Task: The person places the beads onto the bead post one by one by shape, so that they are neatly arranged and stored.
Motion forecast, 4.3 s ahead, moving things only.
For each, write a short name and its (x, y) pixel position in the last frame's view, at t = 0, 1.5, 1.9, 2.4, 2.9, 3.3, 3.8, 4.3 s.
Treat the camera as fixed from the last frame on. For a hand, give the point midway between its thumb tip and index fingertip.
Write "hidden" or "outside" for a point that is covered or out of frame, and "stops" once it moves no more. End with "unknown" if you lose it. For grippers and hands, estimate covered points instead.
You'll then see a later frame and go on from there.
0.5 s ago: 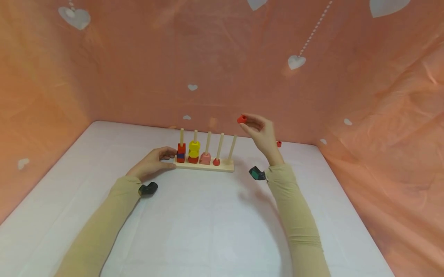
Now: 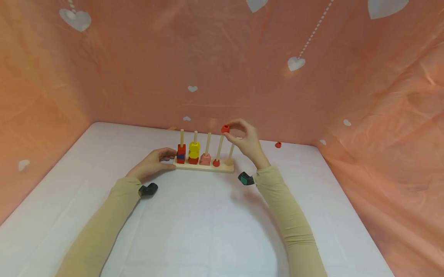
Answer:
small red bead: (225, 129) (219, 149) (217, 159) stops
right hand: (223, 130) (216, 149) (215, 160) (241, 151) (271, 141) (275, 142) (272, 147) (269, 149)

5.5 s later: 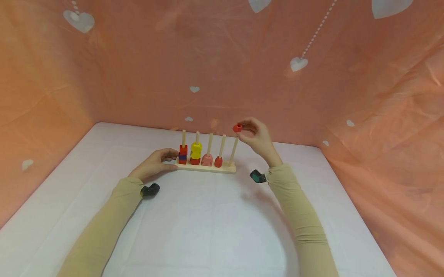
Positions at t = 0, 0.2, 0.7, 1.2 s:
small red bead: (237, 128) (229, 131) (223, 137) hidden
right hand: (235, 129) (227, 132) (221, 139) unknown

